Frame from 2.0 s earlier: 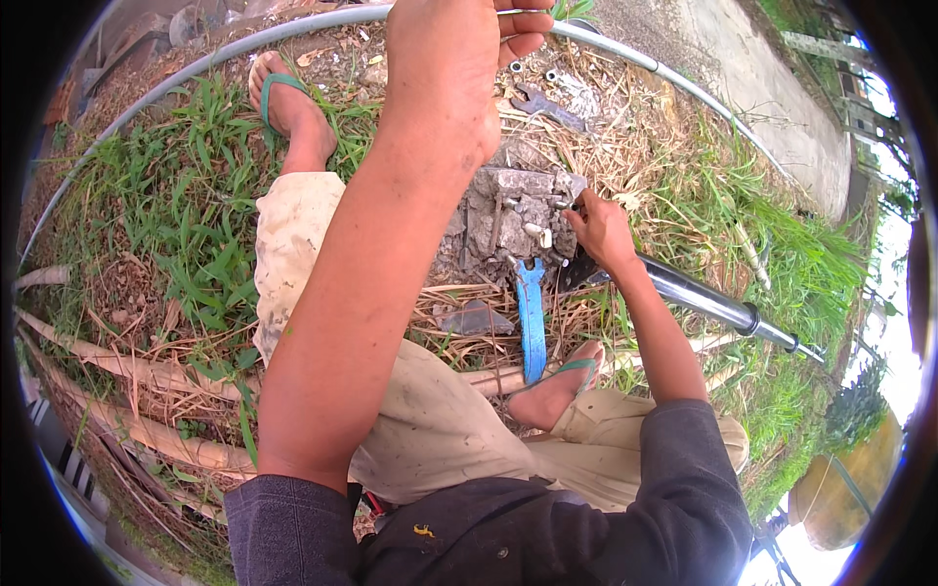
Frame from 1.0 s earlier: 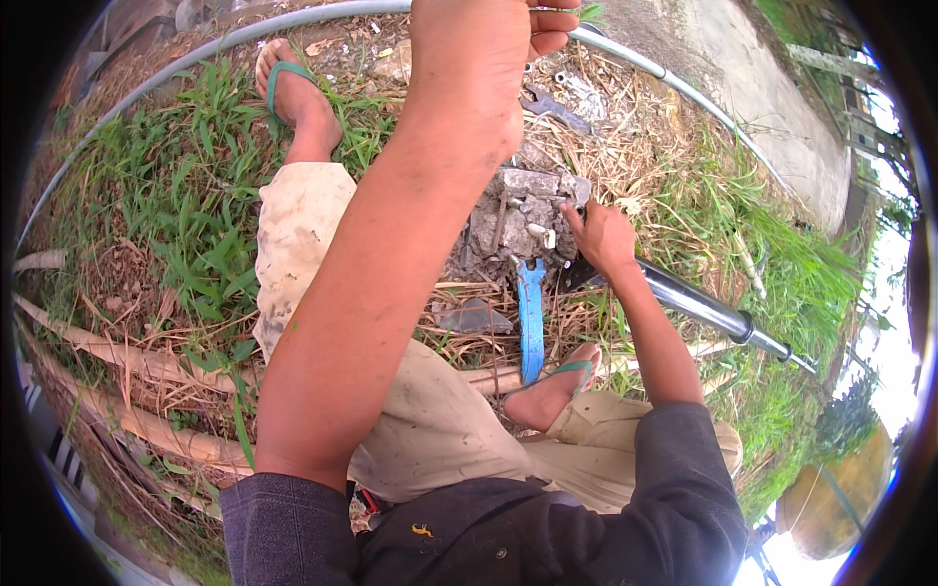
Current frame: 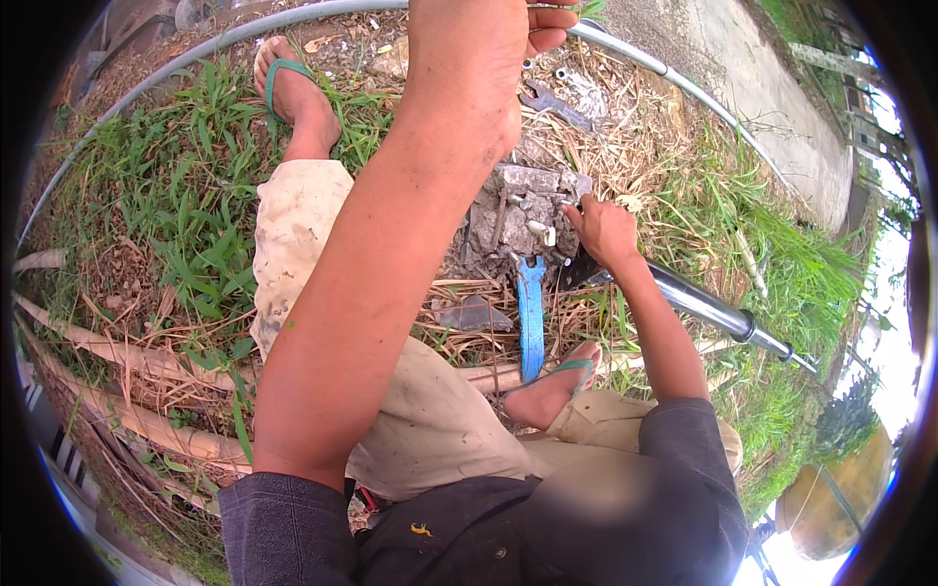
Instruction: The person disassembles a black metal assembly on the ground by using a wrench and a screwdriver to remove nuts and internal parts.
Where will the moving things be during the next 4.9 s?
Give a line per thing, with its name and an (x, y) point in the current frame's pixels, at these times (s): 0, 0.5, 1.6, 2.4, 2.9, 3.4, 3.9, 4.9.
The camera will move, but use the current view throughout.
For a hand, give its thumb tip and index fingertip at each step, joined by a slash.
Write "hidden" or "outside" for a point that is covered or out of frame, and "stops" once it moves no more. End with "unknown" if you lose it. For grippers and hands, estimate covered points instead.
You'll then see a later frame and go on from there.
steel hex nut: (576, 207) (573, 206) (573, 205) (582, 209) (565, 260) stops
right hand: (565, 208)/(588, 206) (565, 206)/(588, 213) (565, 209)/(588, 214) (575, 214)/(585, 203) (561, 271)/(575, 257) (562, 270)/(577, 258) (571, 270)/(577, 265) (560, 262)/(579, 265)

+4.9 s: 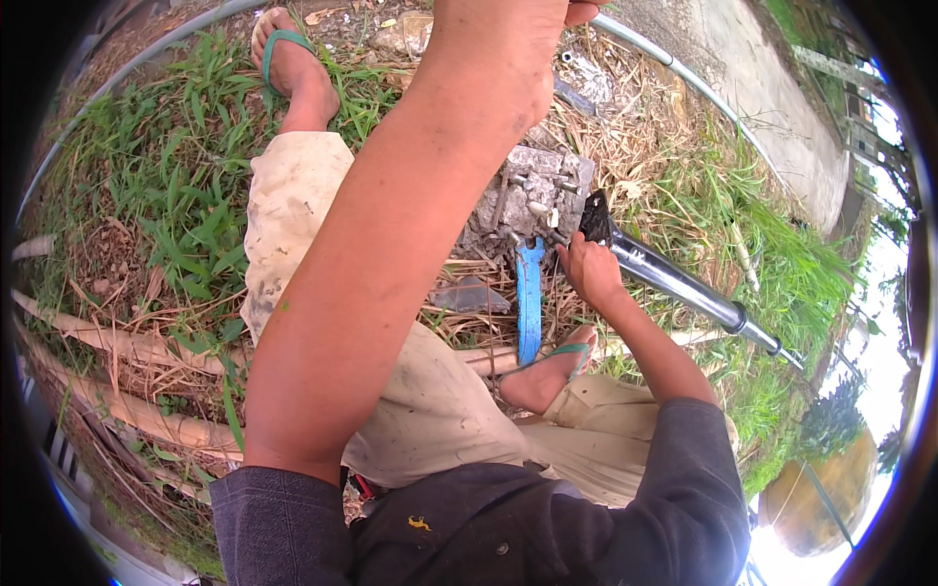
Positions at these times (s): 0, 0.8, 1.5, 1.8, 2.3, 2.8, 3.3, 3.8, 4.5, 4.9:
steel hex nut: (564, 242) (566, 244) (571, 245) (567, 243) (568, 246) (566, 246) (635, 154) (620, 80) stops
steel hex nut: (567, 56) (567, 56) (567, 56) (567, 56) (567, 56) (567, 56) (567, 56) (567, 56) (584, 57) (615, 201)
right hand: (560, 246)/(579, 250) (558, 245)/(578, 253) (560, 248)/(579, 253) (561, 248)/(580, 248) (565, 253)/(582, 245) (565, 253)/(578, 245) (620, 156)/(630, 155) (612, 87)/(620, 87) (572, 65)/(580, 64) (613, 210)/(602, 191)

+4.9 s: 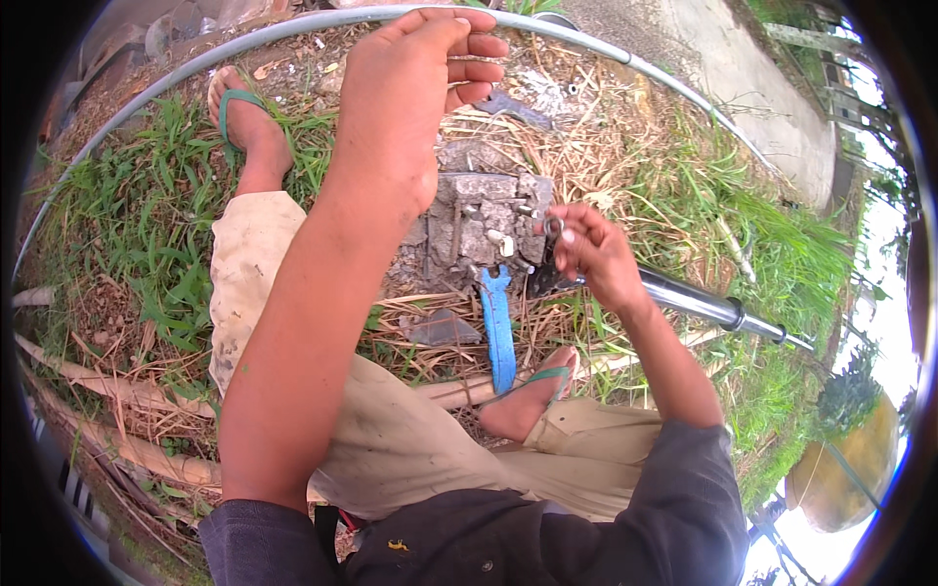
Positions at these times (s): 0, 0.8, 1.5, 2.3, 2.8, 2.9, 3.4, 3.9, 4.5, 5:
steel hex nut: (554, 226) (554, 267) (538, 221) (523, 257) (475, 281) stops
left hand: (455, 25)/(480, 27) (472, 1)/(502, 10) outside outside outside outside outside outside outside outside
right hand: (561, 232)/(550, 213) (556, 274)/(564, 257) (539, 222)/(546, 208) (525, 257)/(536, 242) (478, 287)/(485, 272) (480, 285)/(487, 270) (480, 284)/(491, 273) (481, 283)/(491, 270) (475, 283)/(498, 284) (472, 275)/(496, 287)

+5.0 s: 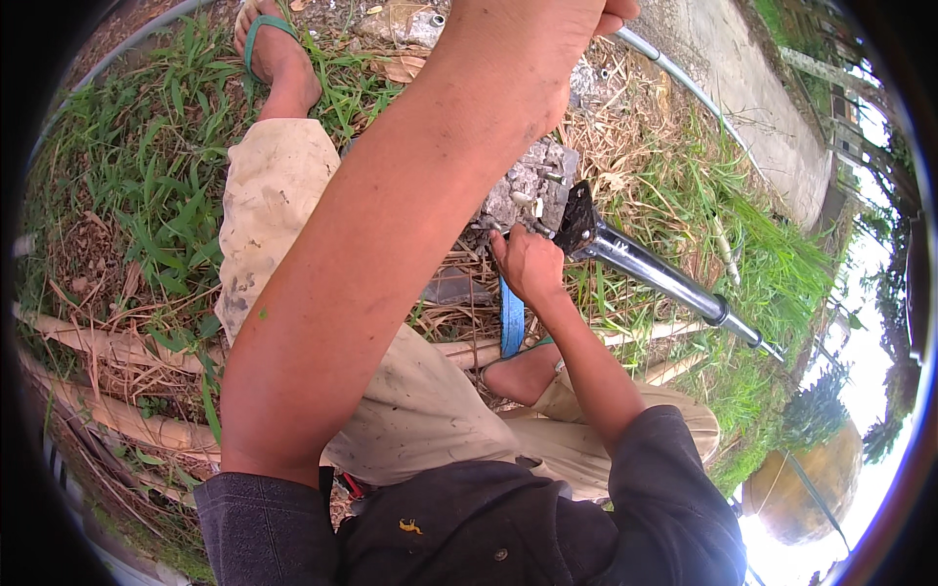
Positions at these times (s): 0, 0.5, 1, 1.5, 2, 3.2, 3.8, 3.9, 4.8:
steel hex nut: (504, 231) (506, 233) (511, 239) (541, 249) (552, 299) (534, 243) (510, 232) stops
right hand: (496, 234)/(516, 249) (503, 231)/(505, 264) (502, 241)/(514, 248) (546, 256)/(541, 228) (576, 331)/(548, 265) (526, 247)/(539, 238) (507, 240)/(517, 226) (504, 241)/(513, 227) (499, 239)/(516, 236)

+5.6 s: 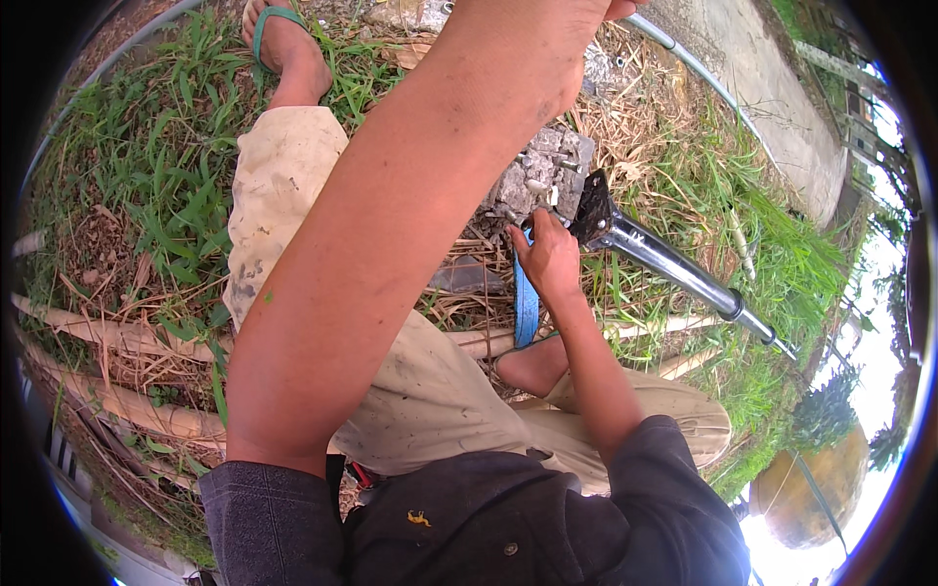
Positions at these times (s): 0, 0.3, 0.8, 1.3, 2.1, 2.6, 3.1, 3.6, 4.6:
right hand: (510, 229)/(535, 231) (510, 229)/(534, 230) (508, 223)/(533, 235) (510, 214)/(528, 237) (525, 203)/(525, 239) (519, 214)/(528, 253) (523, 211)/(518, 239) (513, 217)/(530, 240) (417, 224)/(418, 221)

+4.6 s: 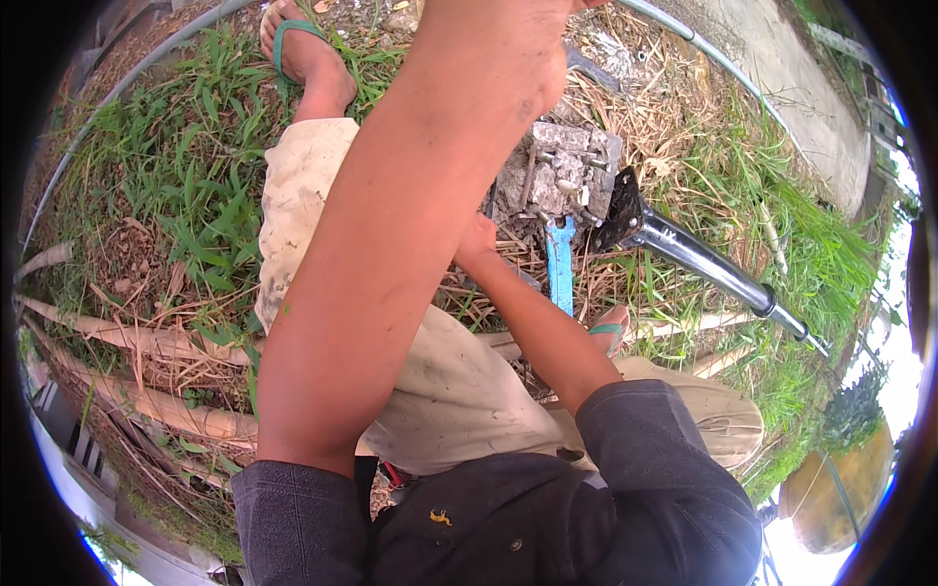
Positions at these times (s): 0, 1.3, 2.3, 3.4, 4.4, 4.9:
shiny steel hex nut: hidden (585, 238) (606, 275) (600, 269) (558, 228) (551, 222)
right hand: (449, 226)/(450, 223) (618, 247)/(568, 205) (641, 283)/(575, 244) (640, 289)/(587, 237) (557, 238)/(568, 223) (547, 232)/(557, 219)

